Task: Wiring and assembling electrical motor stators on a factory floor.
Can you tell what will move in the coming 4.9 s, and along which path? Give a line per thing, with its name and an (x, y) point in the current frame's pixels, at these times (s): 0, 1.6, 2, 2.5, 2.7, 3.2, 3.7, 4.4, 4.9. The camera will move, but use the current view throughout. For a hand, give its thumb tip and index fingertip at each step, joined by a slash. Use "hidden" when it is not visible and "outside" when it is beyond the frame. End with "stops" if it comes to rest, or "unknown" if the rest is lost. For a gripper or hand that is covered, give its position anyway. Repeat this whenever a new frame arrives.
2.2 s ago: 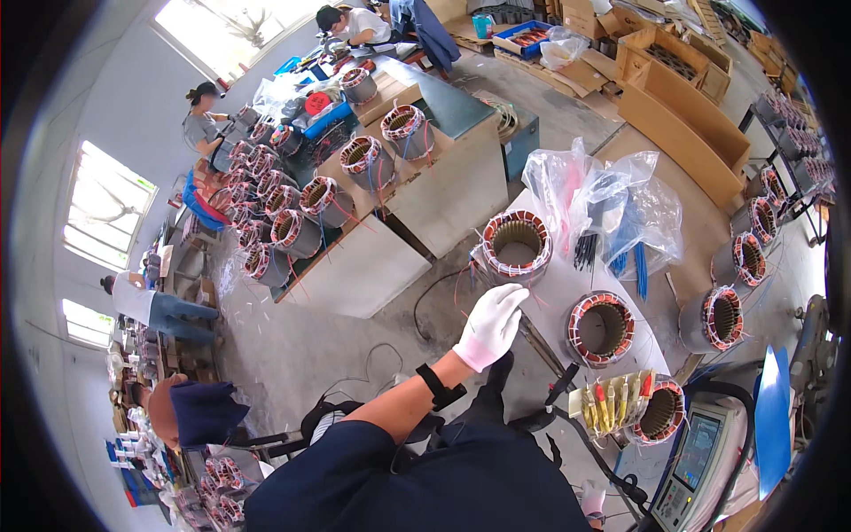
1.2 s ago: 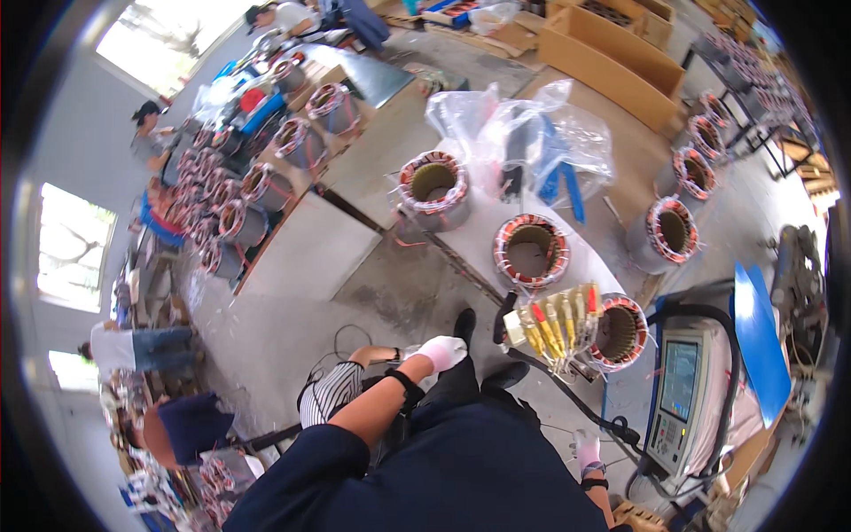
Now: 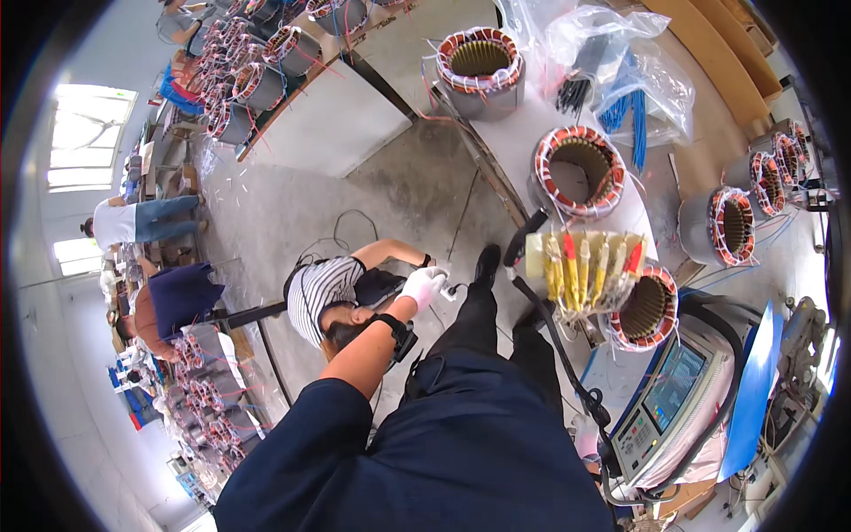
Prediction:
left hand: (442, 278)/(447, 277) (458, 356)/(460, 353) (457, 358)/(459, 355) (456, 361)/(459, 358) (450, 361)/(455, 359) (457, 363)/(460, 363) stops
right hand: (577, 420)/(572, 422) (596, 409)/(593, 406) stops

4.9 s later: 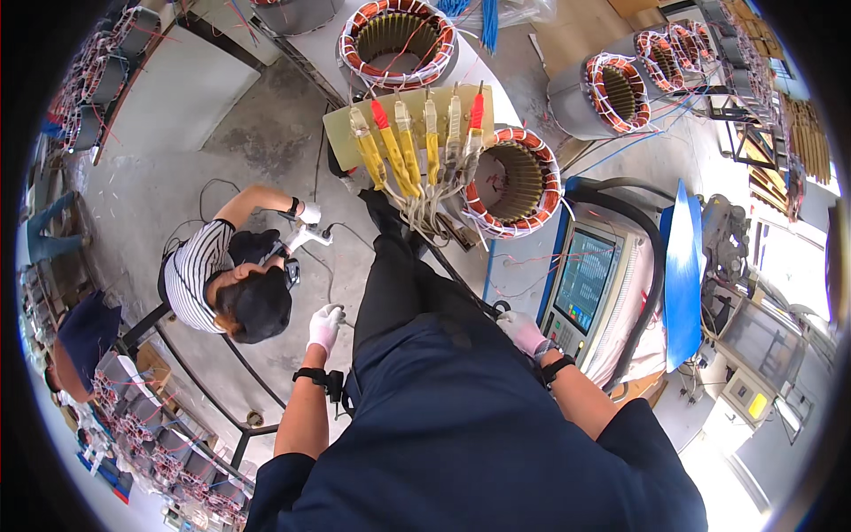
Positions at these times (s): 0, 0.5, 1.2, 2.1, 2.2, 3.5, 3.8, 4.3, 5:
left hand: (339, 308)/(343, 306) (341, 308)/(346, 306) (343, 305)/(350, 303) (348, 306)/(353, 305) (348, 306)/(353, 305) (345, 302)/(350, 301) (346, 297)/(351, 297) (339, 283)/(344, 283) (331, 279)/(335, 279)
right hand: (498, 322)/(500, 322) (498, 321)/(499, 322) (499, 323)/(500, 321) (502, 318)/(501, 318) (502, 318)/(502, 317) (500, 315)/(499, 313) (499, 313)/(498, 312) (495, 309)/(491, 311) (495, 302)/(491, 302)

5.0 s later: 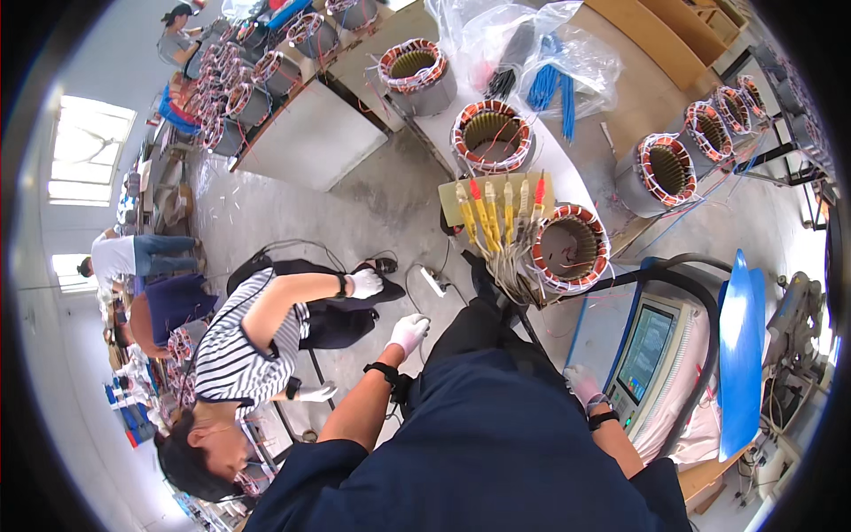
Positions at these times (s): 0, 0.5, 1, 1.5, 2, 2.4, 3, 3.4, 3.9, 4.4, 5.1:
left hand: (427, 320)/(430, 322) (428, 294)/(432, 292) (417, 277)/(422, 278) (427, 255)/(434, 257) (417, 245)/(426, 245) (428, 248)/(437, 247) (425, 231)/(435, 229) (435, 231)/(445, 231) (411, 236)/(421, 236) (375, 263)/(381, 262) (378, 272)/(386, 272)
right hand: (566, 371)/(563, 371) (561, 376)/(558, 379) (540, 375)/(539, 376) (527, 386)/(528, 386) (526, 373)/(530, 371) (545, 374)/(540, 375) (552, 369)/(556, 366) (556, 365)/(550, 372) (542, 365)/(542, 365) (656, 288)/(656, 284) (650, 236)/(645, 222)

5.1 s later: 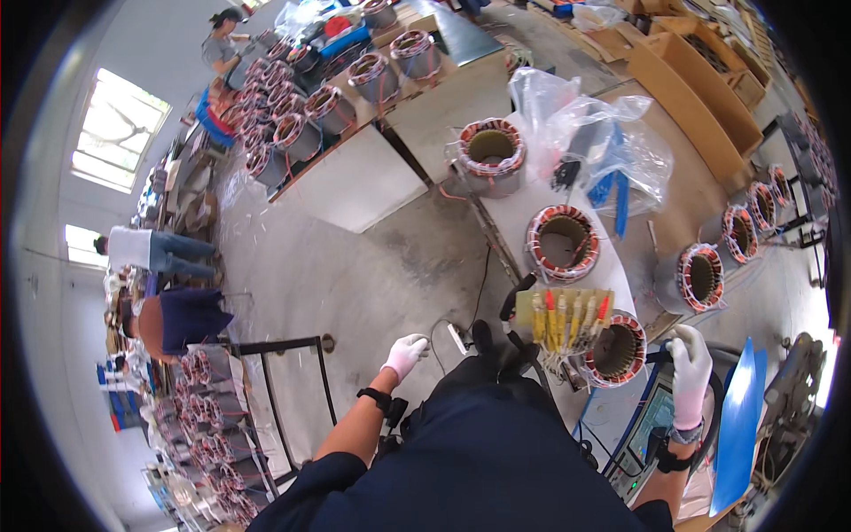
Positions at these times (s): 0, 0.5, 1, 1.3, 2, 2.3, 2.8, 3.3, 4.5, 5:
gray motor stator with laced copper windings: (378, 13) (378, 13) (378, 13) (378, 13) (378, 13) (378, 13) (378, 13) (378, 13) (386, 18) (402, 18)
left hand: (422, 340)/(428, 339) (401, 342)/(405, 347) (396, 325)/(403, 327) (387, 297)/(393, 300) (310, 166)/(319, 163) (289, 95)/(300, 91) (279, 26)/(291, 22) (298, 36)/(308, 37) (298, 63)/(309, 66) (284, 80)/(295, 81)
right hand: (680, 343)/(677, 329) (649, 364)/(647, 338) (581, 335)/(571, 311) (528, 285)/(519, 267) (329, 119)/(332, 116) (329, 19)/(331, 22) outside outside (381, 22)/(390, 19) (395, 14)/(398, 9)

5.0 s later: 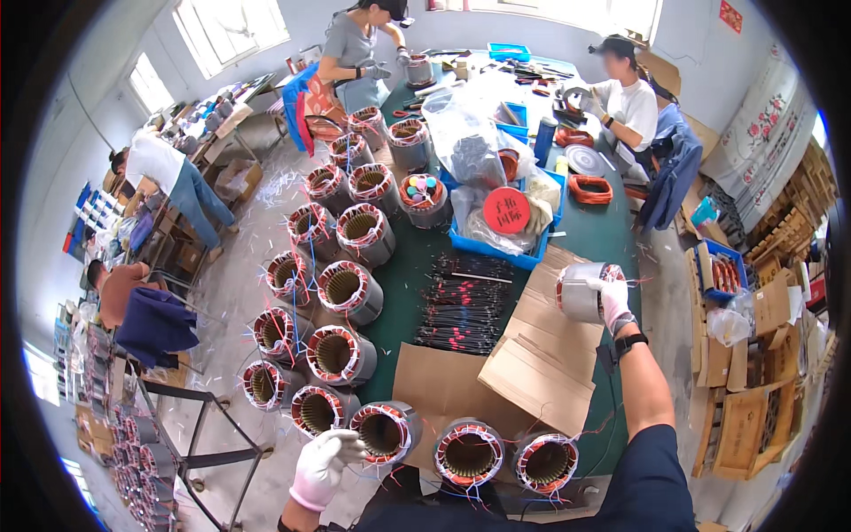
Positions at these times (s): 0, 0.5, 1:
gray motor stator with laced copper windings: (589, 293) (564, 404) outside
left hand: (333, 440)/(352, 434) (478, 419)/(491, 402) (368, 518)/(394, 522)
right hand: (588, 281)/(597, 266) (583, 416)/(581, 393) outside

